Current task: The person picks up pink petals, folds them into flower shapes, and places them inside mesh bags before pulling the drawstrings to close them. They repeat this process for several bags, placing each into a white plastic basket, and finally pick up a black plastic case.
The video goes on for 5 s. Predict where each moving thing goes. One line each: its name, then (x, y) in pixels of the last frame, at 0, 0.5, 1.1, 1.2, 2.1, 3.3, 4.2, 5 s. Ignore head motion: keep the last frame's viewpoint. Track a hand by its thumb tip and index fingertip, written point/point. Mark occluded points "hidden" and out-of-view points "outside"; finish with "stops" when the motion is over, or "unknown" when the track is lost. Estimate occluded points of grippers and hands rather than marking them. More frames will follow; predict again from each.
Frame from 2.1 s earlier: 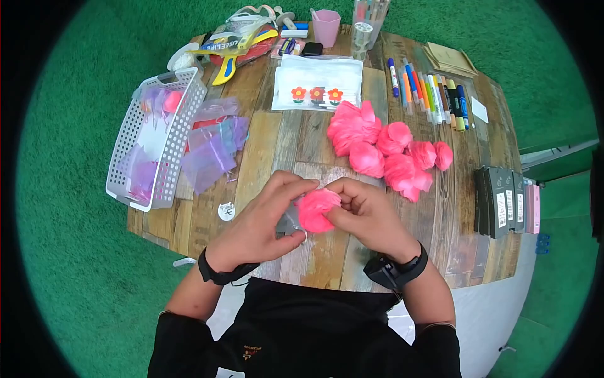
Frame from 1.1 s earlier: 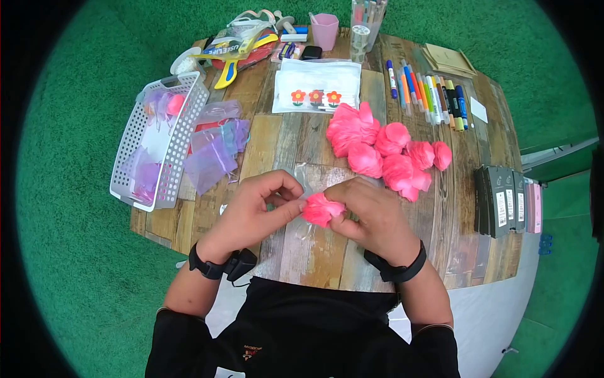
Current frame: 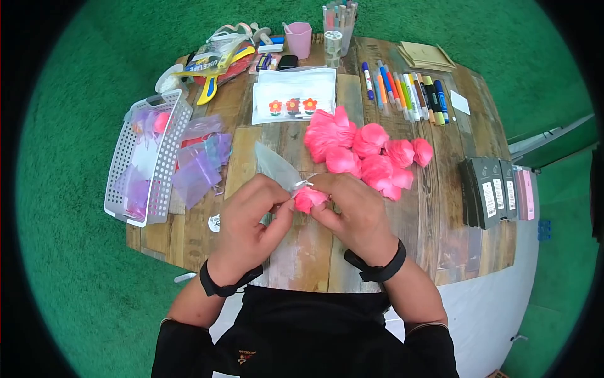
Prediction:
pink petal stack: (310, 199) (315, 193) (322, 170) (324, 169) (335, 153) (315, 180) (313, 189) (310, 191)
pale grey mesh drawstring bag: (280, 170) (280, 178) (310, 172) (312, 171) (326, 150) (312, 182) (309, 188) (324, 197)
left hand: (289, 204)/(287, 203) (302, 201)/(299, 197) (334, 209)/(336, 200) (337, 207)/(340, 197) (334, 193)/(330, 190) (320, 204)/(309, 157) (305, 190)/(315, 169) (313, 199)/(323, 189)
right hand: (313, 205)/(317, 189) (319, 198)/(322, 181) (332, 178)/(337, 164) (335, 176)/(344, 160) (351, 163)/(349, 156) (323, 186)/(328, 179) (320, 190)/(321, 183) (326, 193)/(325, 181)

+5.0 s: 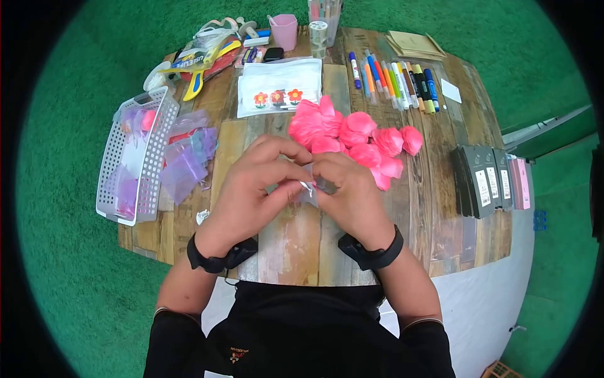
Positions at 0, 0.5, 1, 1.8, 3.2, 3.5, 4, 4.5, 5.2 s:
pink petal stack: (293, 181) (291, 182) (299, 170) (307, 169) hidden (297, 190) (297, 192) (302, 194) (297, 197)
pale grey mesh drawstring bag: (308, 187) (296, 184) (297, 172) (304, 171) (315, 197) (305, 192) stops
left hand: (297, 190)/(305, 179) (301, 198)/(300, 146) (313, 191)/(307, 158) (287, 201)/(279, 144) (307, 198)/(314, 191) (310, 203)/(311, 172) (294, 199)/(301, 179) (300, 200)/(303, 180) (294, 198)/(297, 184)
right hand: (311, 183)/(309, 171) (302, 192)/(303, 178) (304, 174)/(300, 147) (314, 173)/(318, 165) (309, 195)/(310, 184) (319, 191)/(320, 184) (318, 191)/(322, 184) (315, 193)/(325, 182) (318, 196)/(316, 185)

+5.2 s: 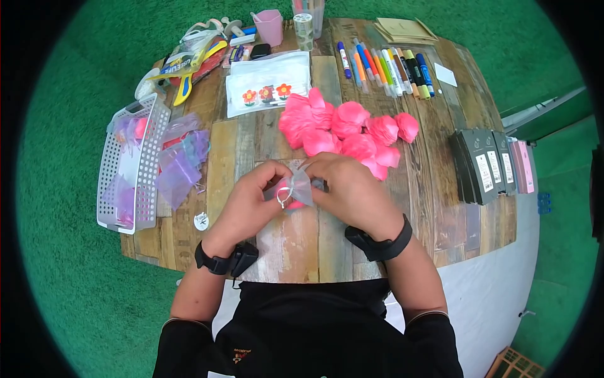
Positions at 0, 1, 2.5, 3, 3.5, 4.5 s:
pink petal stack: (291, 194) (285, 190) (278, 201) (298, 192) (301, 193) (284, 195)
pale grey mesh drawstring bag: (294, 189) (284, 179) (276, 195) (293, 188) (295, 191) (281, 191)
left hand: (288, 194)/(290, 180) (275, 176)/(280, 167) (211, 178)/(236, 166) (284, 175)/(281, 165) (282, 175)/(279, 171) (270, 173)/(268, 164)
right hand: (312, 191)/(310, 180) (301, 176)/(298, 149) (302, 169)/(297, 167) (301, 164)/(308, 135) (283, 195)/(287, 169) (278, 196)/(278, 179)

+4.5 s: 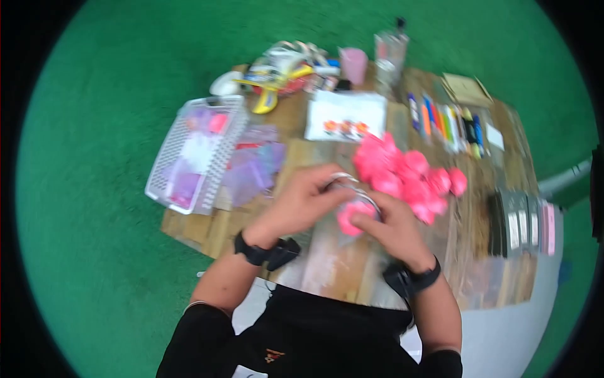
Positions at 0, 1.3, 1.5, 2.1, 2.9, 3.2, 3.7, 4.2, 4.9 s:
pink petal stack: (355, 217) (217, 118) (221, 118) hidden hidden hidden hidden hidden hidden
pale grey mesh drawstring bag: (353, 214) (215, 118) (218, 118) hidden hidden hidden hidden hidden hidden
purple mesh drawstring bag: (248, 181) (248, 181) (248, 181) (248, 181) (248, 181) (248, 181) (248, 181) (252, 179) (350, 218)
left hand: (349, 197)/(348, 188) (212, 111)/(211, 110) (217, 111)/(215, 110) (205, 106)/(198, 115) (206, 129)/(198, 134) (230, 154)/(224, 141) (252, 194)/(252, 148) (251, 198)/(246, 156) (336, 236)/(351, 193)
right hand: (351, 217)/(351, 204) (335, 236)/(331, 223) (336, 236)/(332, 224) (335, 238)/(332, 225) (336, 238)/(333, 225) (334, 238)/(331, 225) (371, 244)/(369, 233) (397, 243)/(397, 236) (439, 217)/(432, 222)

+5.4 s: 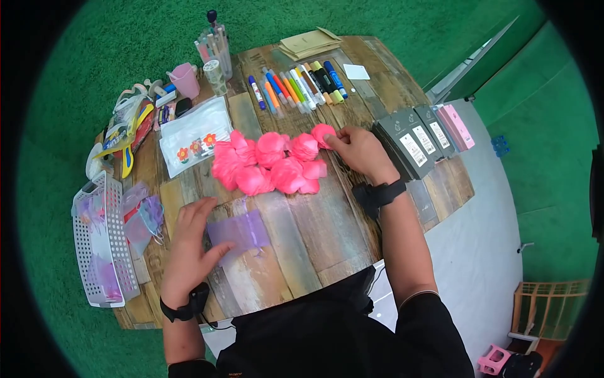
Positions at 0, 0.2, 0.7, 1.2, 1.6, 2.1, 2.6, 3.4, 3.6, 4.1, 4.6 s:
pink petal stack: (323, 136) (321, 135) (323, 136) (332, 133) (290, 180) (235, 209) (225, 197) (223, 198) (222, 199) (229, 202) (229, 205)
left hand: (230, 246)/(215, 200) (224, 243)/(212, 202) (221, 239)/(213, 204) (217, 237)/(211, 206) (217, 235)/(202, 189) (234, 210)/(239, 188) (218, 198)/(227, 184) (216, 198)/(223, 178) (214, 198)/(225, 180) (227, 206)/(228, 180) (229, 210)/(225, 200)
right hand: (326, 138)/(340, 142) (323, 136)/(339, 138) (323, 141)/(336, 138) (332, 134)/(342, 136) (300, 182)/(309, 170) (240, 208)/(240, 187) (247, 190)/(243, 184) (239, 207)/(234, 184) (242, 205)/(237, 182) (240, 208)/(237, 189) (240, 210)/(237, 193)

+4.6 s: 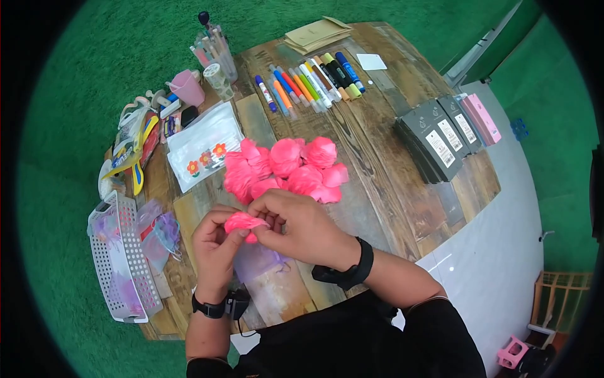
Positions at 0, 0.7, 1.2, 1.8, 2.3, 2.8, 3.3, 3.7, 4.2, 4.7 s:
pink petal stack: (244, 226) (238, 220) (241, 220) (250, 229) (257, 238) (251, 233) (245, 229) (239, 222) (239, 220) (220, 211)
pink petal stack: (305, 180) (305, 184) (302, 185) (308, 184) (260, 201) (257, 217) (246, 220) (239, 217) (241, 216) (224, 207)
left hand: (245, 231)/(240, 221) (237, 223)/(233, 217) (240, 222)/(235, 217) (249, 233)/(244, 223) (257, 244)/(251, 230) (253, 236)/(244, 224) (249, 234)/(232, 197) (232, 229)/(228, 212) (234, 225)/(231, 213) (214, 219)/(209, 202)
right hand: (256, 231)/(251, 214) (320, 193)/(323, 170) (312, 192)/(317, 175) (320, 189)/(324, 177) (269, 220)/(271, 209) (264, 240)/(266, 221) (261, 236)/(260, 217) (297, 202)/(298, 183) (307, 187)/(315, 171) (307, 189)/(312, 177)

